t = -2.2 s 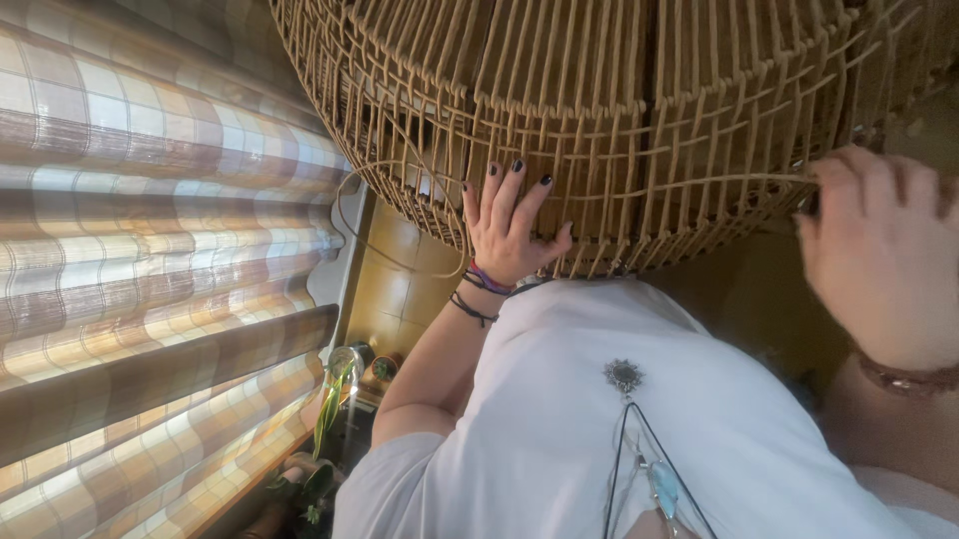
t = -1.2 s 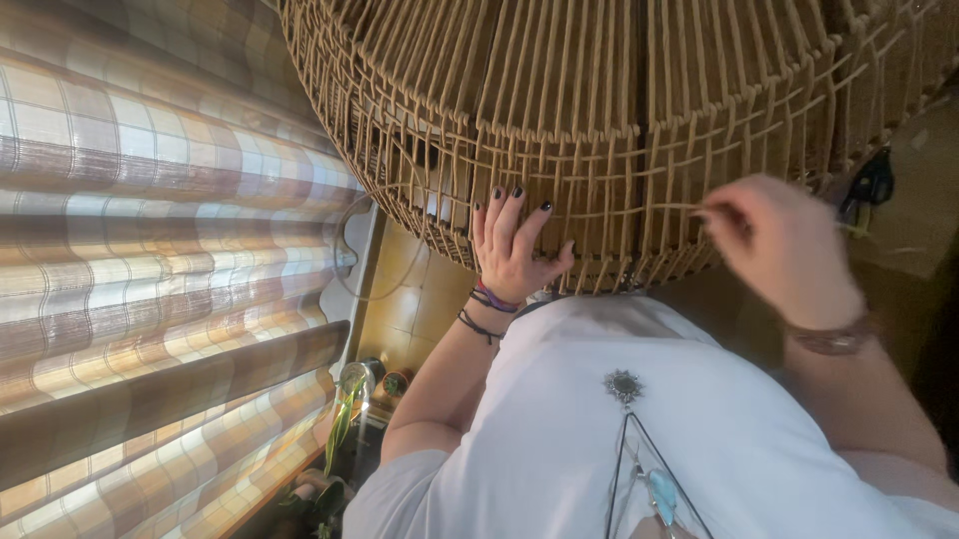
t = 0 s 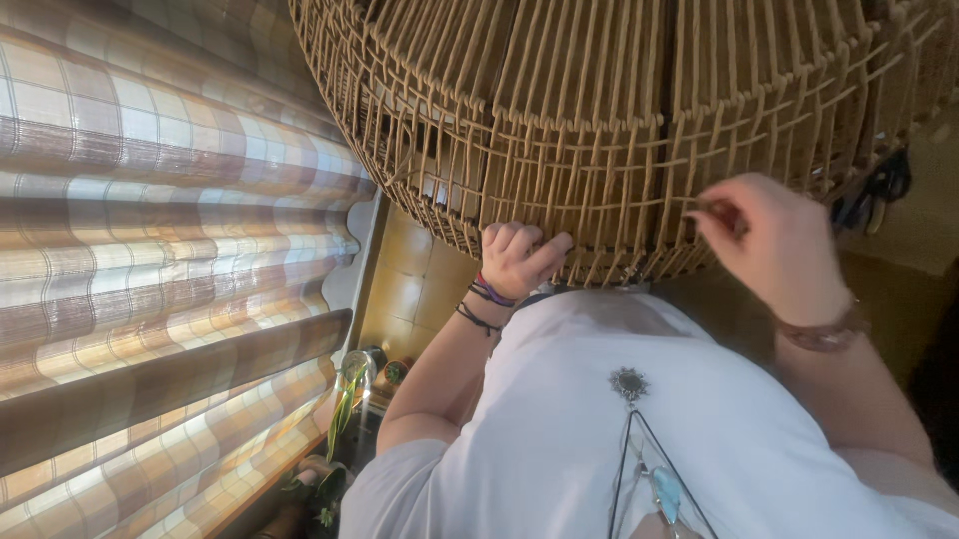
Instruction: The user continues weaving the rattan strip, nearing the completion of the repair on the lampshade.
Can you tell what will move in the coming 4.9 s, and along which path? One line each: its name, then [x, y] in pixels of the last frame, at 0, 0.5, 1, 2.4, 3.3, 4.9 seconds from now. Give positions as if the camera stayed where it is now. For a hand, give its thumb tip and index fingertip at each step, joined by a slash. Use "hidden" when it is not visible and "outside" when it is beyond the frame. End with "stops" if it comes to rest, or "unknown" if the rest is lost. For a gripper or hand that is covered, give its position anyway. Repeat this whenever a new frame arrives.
woven rattan lampshade: [614, 123] [612, 123] [621, 118] [621, 139] [623, 144] [635, 55]
long thin rattan strip: [677, 201] [698, 196] [668, 194] [688, 184] [670, 182] [699, 195]
left hand: [555, 240]/[565, 239] [545, 242]/[563, 241] [533, 246]/[535, 233] [454, 229]/[497, 194] [461, 224]/[502, 180] [591, 242]/[584, 215]
right hand: [695, 222]/[704, 202] [743, 202]/[758, 202] [714, 193]/[753, 195] [738, 181]/[793, 207] [709, 182]/[773, 210] outside

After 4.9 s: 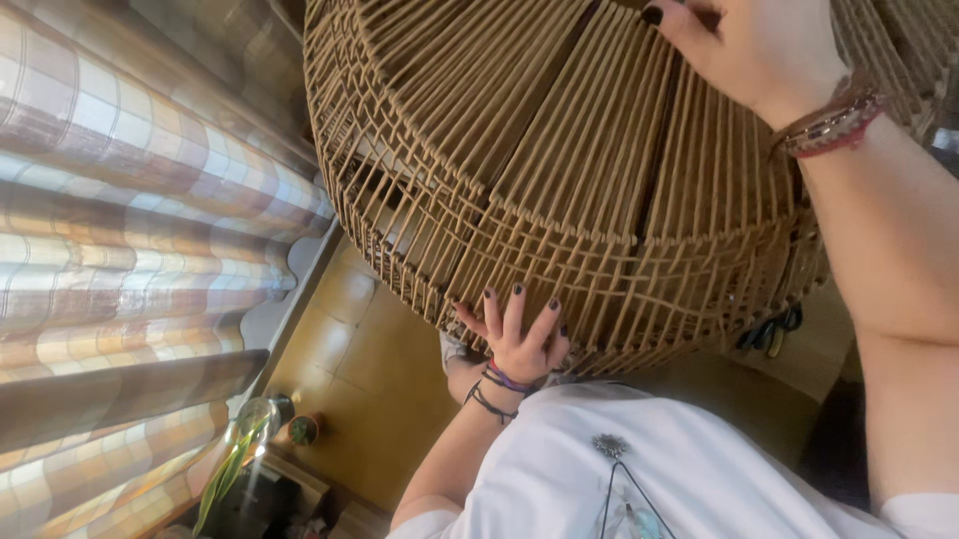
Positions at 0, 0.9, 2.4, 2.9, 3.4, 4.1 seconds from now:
woven rattan lampshade: [599, 165] [560, 208] [532, 231] stops
long thin rattan strip: [659, 304] [659, 304] [516, 407] [450, 341] [350, 372] [260, 371]
left hand: [557, 328]/[556, 302] [352, 194]/[375, 176] [482, 432]/[505, 432] [389, 362]/[407, 346] [365, 285]/[375, 279] [376, 227]/[369, 223]
right hand: [662, 2]/[706, 49] [595, 72]/[633, 43] [539, 444]/[549, 438] [494, 367]/[505, 362] [389, 297]/[397, 297] [413, 253]/[411, 247]

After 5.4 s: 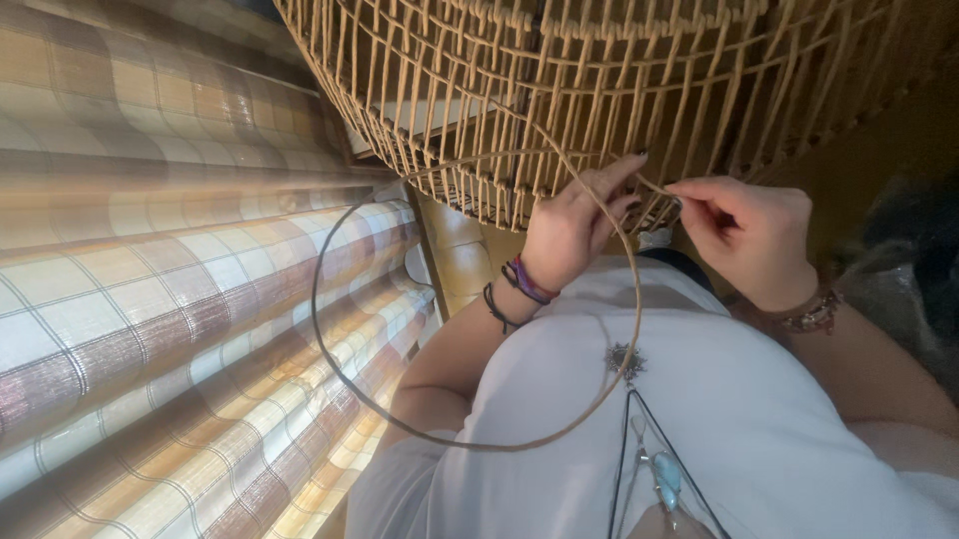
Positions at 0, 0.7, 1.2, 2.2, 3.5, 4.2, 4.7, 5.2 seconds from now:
long thin rattan strip: [450, 443] [470, 458] [501, 400] [530, 388] [560, 383] [570, 310] [585, 305] [603, 308]
left hand: [631, 207]/[635, 176] [620, 174]/[613, 167] [663, 178]/[665, 170] [708, 159]/[705, 161] [787, 159]/[785, 139] [764, 141]/[727, 136] [830, 125]/[836, 107] [813, 124]/[803, 132]
right hand: [686, 199]/[672, 191] [656, 158]/[645, 150] [731, 174]/[711, 163] [759, 167]/[739, 127] [832, 156]/[818, 149] [778, 121]/[774, 115] [878, 122]/[869, 120] [873, 98]/[831, 90]

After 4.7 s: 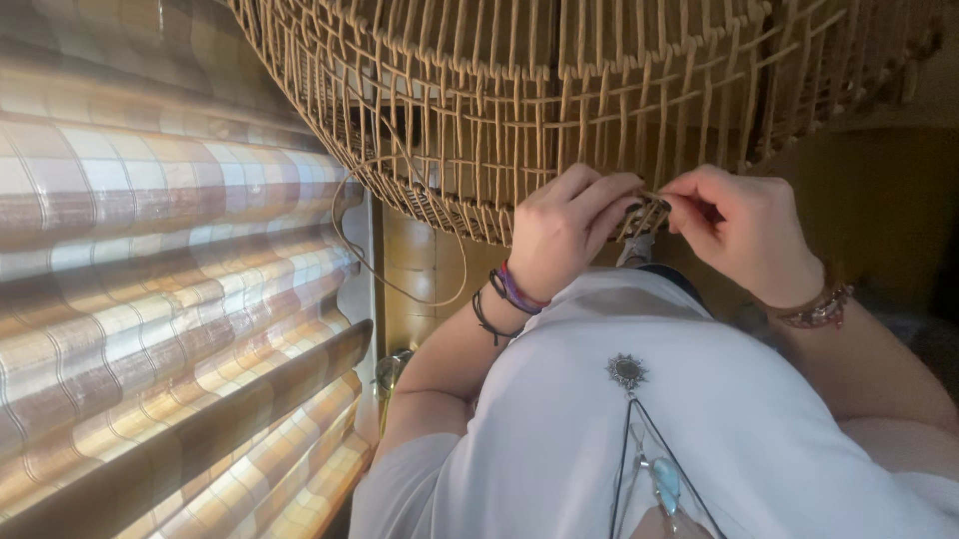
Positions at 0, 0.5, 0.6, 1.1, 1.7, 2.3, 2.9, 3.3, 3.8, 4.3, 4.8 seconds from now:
long thin rattan strip: [397, 290] [414, 297] [417, 300] [420, 299] [421, 298] [423, 300] [421, 307] [425, 302] [421, 305] [431, 304] [417, 304]
left hand: [624, 195]/[631, 181] [618, 190]/[612, 195] [615, 186]/[609, 198] [631, 188]/[616, 183] [650, 179]/[636, 161] [680, 185]/[675, 183] [669, 180]/[638, 168] [714, 158]/[704, 157] [721, 176]/[717, 150] [692, 147]/[682, 172] [715, 139]/[689, 155]
right hand: [672, 205]/[667, 201] [676, 184]/[650, 167] [669, 186]/[644, 161] [658, 180]/[644, 165] [695, 178]/[710, 161] [731, 189]/[711, 181] [704, 162]/[706, 161] [777, 149]/[751, 148] [744, 167]/[700, 122] [744, 157]/[696, 123] [728, 136]/[713, 123]

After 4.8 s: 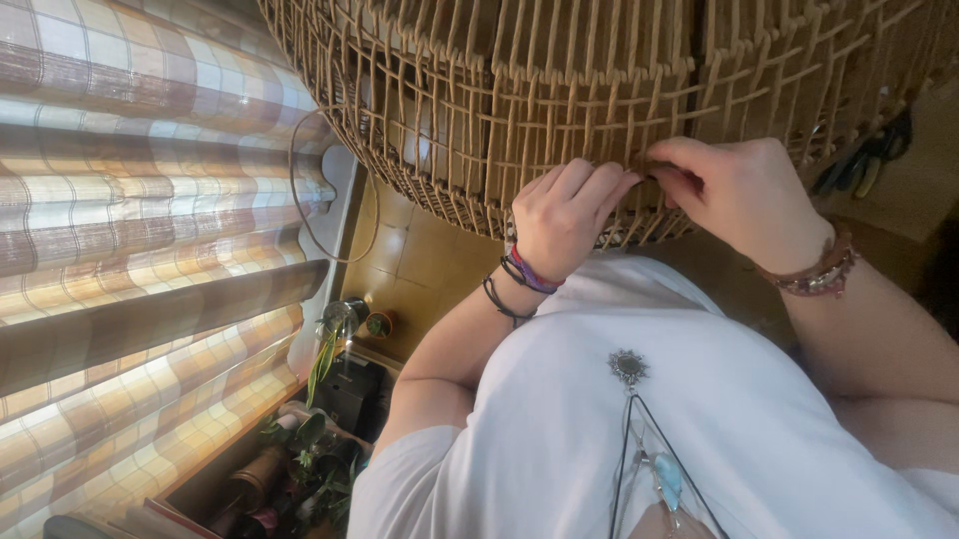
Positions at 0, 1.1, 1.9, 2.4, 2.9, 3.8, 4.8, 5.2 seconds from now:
woven rattan lampshade: [584, 97] [586, 89] [581, 67] [593, 72] [618, 71] [618, 71] [582, 77] [579, 84]
long thin rattan strip: [322, 252] [659, 153] [742, 156] [722, 154] [700, 152] [707, 146] [674, 149] [697, 147]
left hand: [636, 173]/[611, 181] [527, 196]/[514, 202] [517, 195]/[506, 210] [515, 196]/[504, 212] [519, 193]/[506, 214] [523, 193]/[513, 195] [309, 113]/[353, 72] [314, 105]/[348, 67]
right hand: [663, 175]/[653, 159] [733, 157]/[728, 154] [828, 167]/[818, 164] [799, 169]/[784, 160] [775, 165]/[761, 152] [794, 148]/[772, 142] [720, 143]/[788, 175] [743, 139]/[793, 173]

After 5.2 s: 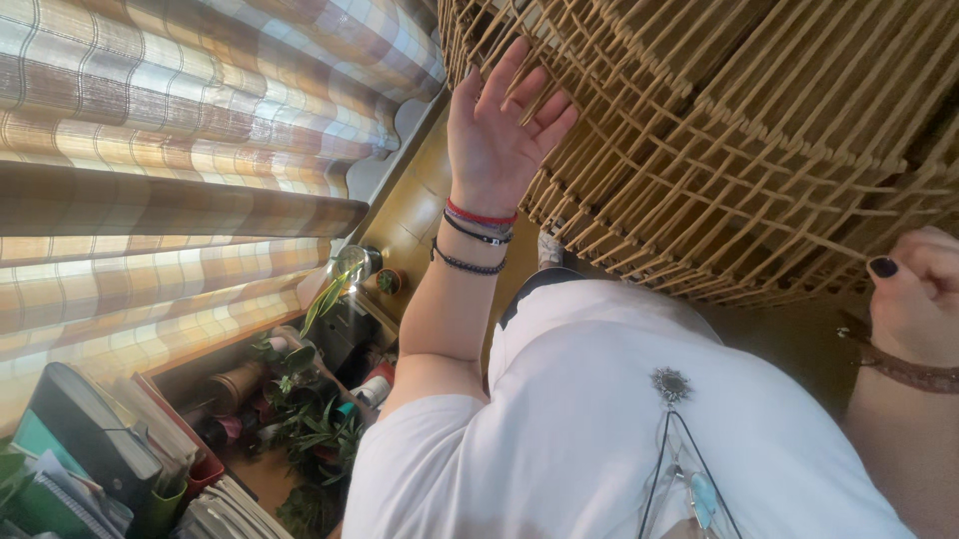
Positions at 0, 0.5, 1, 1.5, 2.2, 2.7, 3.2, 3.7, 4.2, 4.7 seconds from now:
woven rattan lampshade: [712, 135] [712, 153] [722, 169] [772, 171] [828, 174] [791, 142] [828, 43] outside outside [674, 83]
long thin rattan strip: [817, 240] [806, 235] [812, 232] [813, 233] [804, 227] [829, 239] [829, 239] [829, 239] [829, 239] [570, 112]
left hand: [479, 73]/[522, 46] [526, 174]/[571, 147] [566, 180]/[617, 154] [622, 223]/[672, 205] [660, 230]/[703, 204] [690, 246]/[683, 201] [691, 263]/[674, 206] [491, 127]/[498, 52] [496, 108]/[506, 46] [563, 246]/[596, 211]
right hand: [869, 249]/[906, 298] [855, 247]/[915, 302] [861, 248]/[918, 300] [867, 247]/[911, 302] [866, 234]/[901, 293] [928, 235]/outside unknown

